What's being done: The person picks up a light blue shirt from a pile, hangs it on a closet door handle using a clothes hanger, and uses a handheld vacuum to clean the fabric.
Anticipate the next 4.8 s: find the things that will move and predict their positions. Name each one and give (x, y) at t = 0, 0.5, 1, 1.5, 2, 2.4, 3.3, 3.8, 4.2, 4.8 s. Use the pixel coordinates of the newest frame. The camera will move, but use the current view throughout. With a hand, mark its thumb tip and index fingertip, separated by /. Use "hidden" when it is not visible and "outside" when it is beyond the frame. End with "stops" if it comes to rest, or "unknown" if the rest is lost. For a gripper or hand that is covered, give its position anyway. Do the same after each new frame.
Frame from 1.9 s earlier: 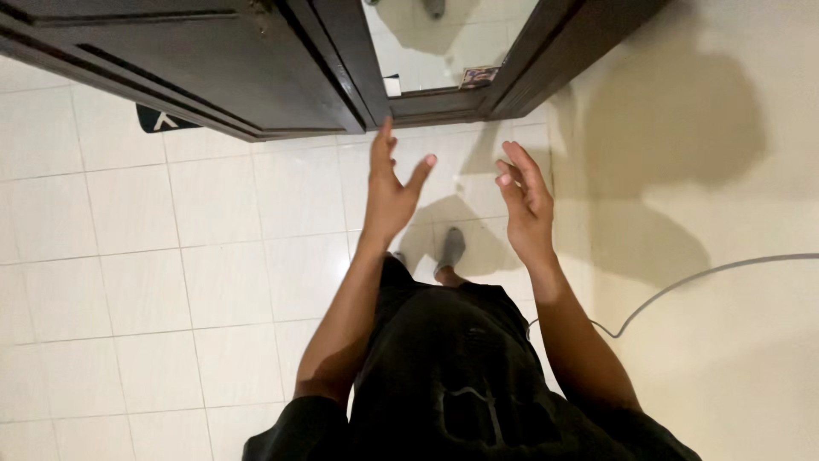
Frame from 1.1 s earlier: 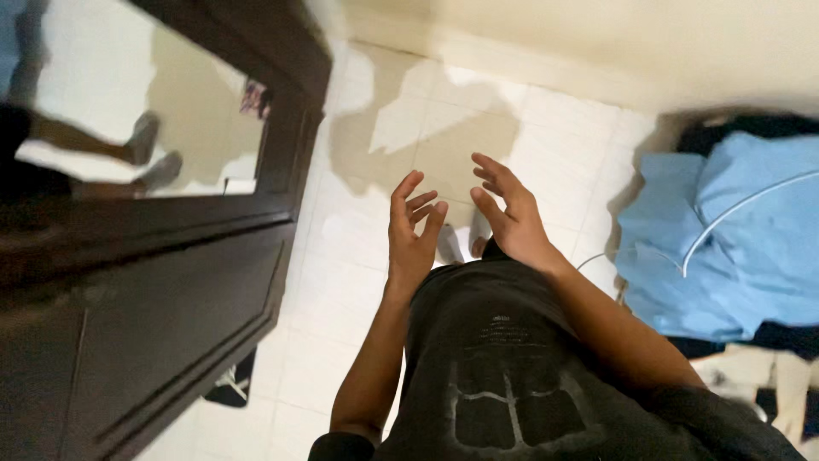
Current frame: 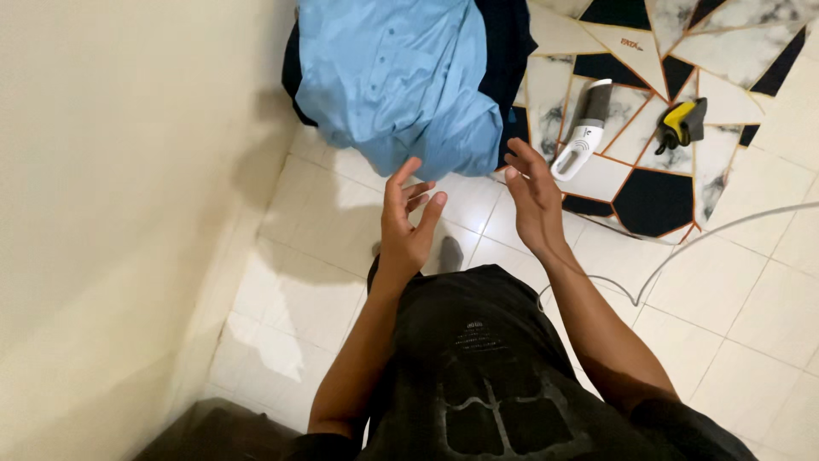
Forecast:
light blue shirt on a hanger: (397, 79) (397, 79) (397, 79) (386, 86) (393, 94) (398, 95) (374, 210) (363, 405) outside outside
left hand: (439, 198)/(414, 161) (407, 63)/(395, 40) outside (364, 9)/outside (363, 44)/(359, 36) (372, 87)/(368, 79) (351, 308)/(335, 314) outside outside outside
right hand: (509, 170)/(514, 140) (487, 103)/(500, 85) (446, 54)/(463, 43) (459, 75)/(473, 75) (445, 73)/(459, 70) (414, 49)/(427, 18) (368, 247)/(355, 244) outside outside outside

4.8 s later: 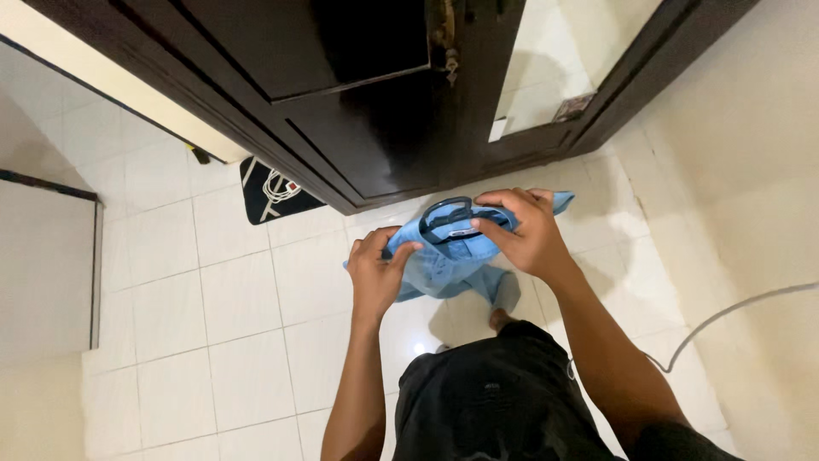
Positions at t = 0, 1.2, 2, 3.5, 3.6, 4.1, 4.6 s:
light blue shirt on a hanger: (450, 250) (452, 169) (475, 198) stops
left hand: (420, 243)/(404, 235) (389, 158)/(379, 154) (435, 201)/(431, 186) outside outside outside outside
right hand: (475, 227)/(482, 206) (483, 97)/(489, 91) (502, 190)/(522, 174) outside outside outside outside

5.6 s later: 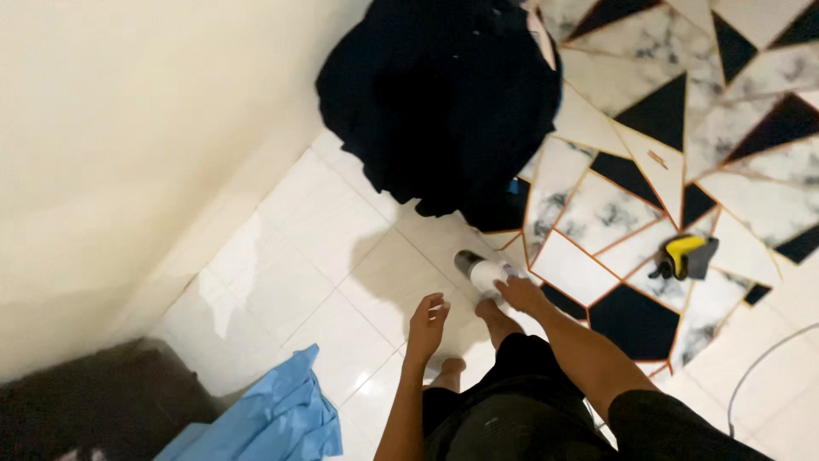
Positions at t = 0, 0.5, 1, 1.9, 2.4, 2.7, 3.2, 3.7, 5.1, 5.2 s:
light blue shirt on a hanger: (269, 416) (269, 416) (269, 416) (269, 416) (262, 437) (272, 424) (266, 428) (241, 444) outside outside
white and gray handheld vacuum: (484, 273) (324, 415) outside outside outside outside outside outside outside outside
left hand: (446, 304)/(442, 295) (319, 415)/(318, 424) outside outside outside outside outside outside outside outside
right hand: (495, 290)/(497, 281) (349, 399)/(369, 383) outside outside outside outside outside outside outside outside

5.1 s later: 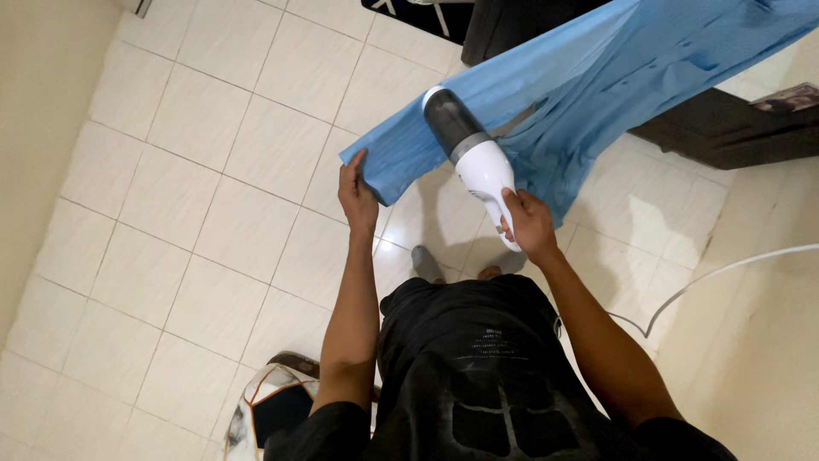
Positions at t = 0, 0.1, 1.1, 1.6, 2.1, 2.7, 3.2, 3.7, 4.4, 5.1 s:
light blue shirt on a hanger: (601, 90) (601, 91) (644, 70) (657, 59) (667, 63) (663, 64) (630, 71) (613, 79) (607, 78) (630, 70)
white and gray handheld vacuum: (473, 154) (465, 158) (494, 153) (561, 128) (618, 105) (582, 107) (525, 137) (471, 168) (417, 195) (499, 134)
left hand: (358, 175)/(363, 149) (359, 174)/(361, 147) (381, 168)/(346, 145) (375, 173)/(339, 150) (380, 179)/(338, 154) (387, 196)/(336, 157) (383, 196)/(331, 149) (377, 190)/(324, 139) (365, 189)/(323, 129) (362, 195)/(325, 140)
right hand: (505, 190)/(502, 212) (499, 196)/(495, 214) (530, 187)/(524, 204) (591, 169)/(579, 184) (640, 143)/(624, 162) (608, 141)/(597, 162) (559, 167)/(554, 188) (510, 198)/(507, 217) (460, 229)/(463, 244) (527, 179)/(521, 198)

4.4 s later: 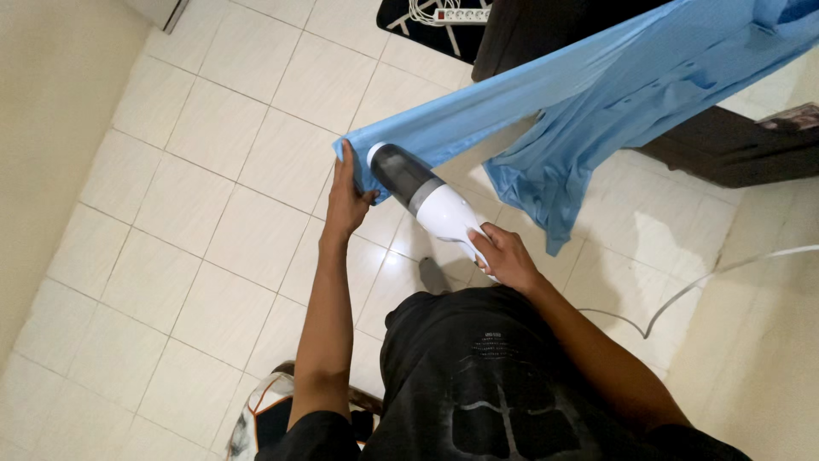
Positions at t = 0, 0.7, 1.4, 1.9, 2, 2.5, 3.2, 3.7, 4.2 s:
light blue shirt on a hanger: (614, 90) (635, 83) (640, 75) (630, 88) (626, 87) (618, 91) (610, 90) (614, 76) (634, 82)
white and gray handheld vacuum: (429, 201) (509, 143) (636, 92) (724, 74) (726, 70) (716, 80) (697, 89) (653, 82) (601, 83)
left hand: (378, 195)/(340, 136) (375, 200)/(341, 147) (361, 182)/(327, 137) (355, 182)/(320, 139) (355, 183)/(319, 139) (359, 190)/(320, 150) (376, 189)/(329, 154) (375, 138)/(332, 97) (390, 93)/(355, 47)
right hand: (470, 234)/(473, 249) (537, 186)/(530, 205) (650, 140)/(630, 158) (728, 126)/(703, 138) (731, 122)/(703, 138) (722, 130)/(700, 146) (706, 146)/(692, 151) (660, 120)/(648, 139) (605, 107)/(595, 131)

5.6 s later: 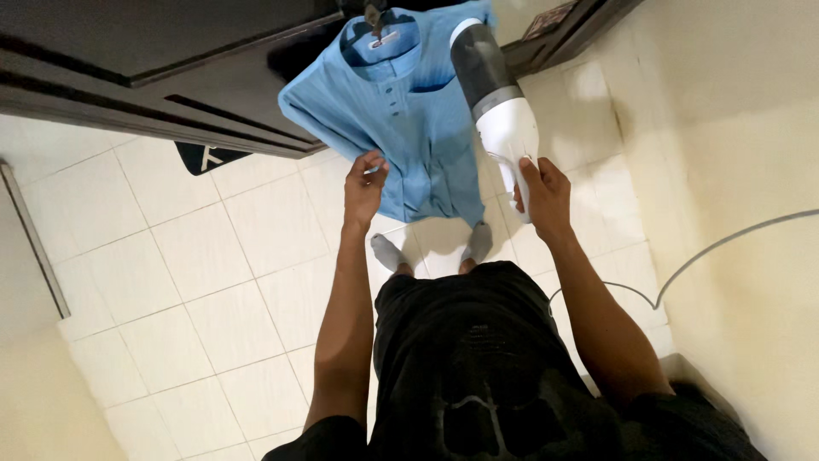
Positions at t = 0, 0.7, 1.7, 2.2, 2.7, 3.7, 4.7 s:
light blue shirt on a hanger: (409, 122) (416, 111) (402, 116) (421, 106) (401, 108) (432, 139) (459, 246)
white and gray handheld vacuum: (499, 109) (567, 105) (639, 124) (677, 134) (669, 149) (616, 168) (598, 302)
left hand: (386, 166)/(378, 153) (474, 43)/(482, 7) (468, 132)/(464, 116) (492, 126)/(469, 121) (477, 55)/(449, 58) (520, 223)/(504, 231) (507, 371)/(504, 375)
right hand: (524, 159)/(525, 183) (592, 156)/(593, 182) (682, 175)/(671, 192) (721, 188)/(713, 208) (709, 206)/(698, 221) (675, 199)/(671, 215) (656, 330)/(645, 335)

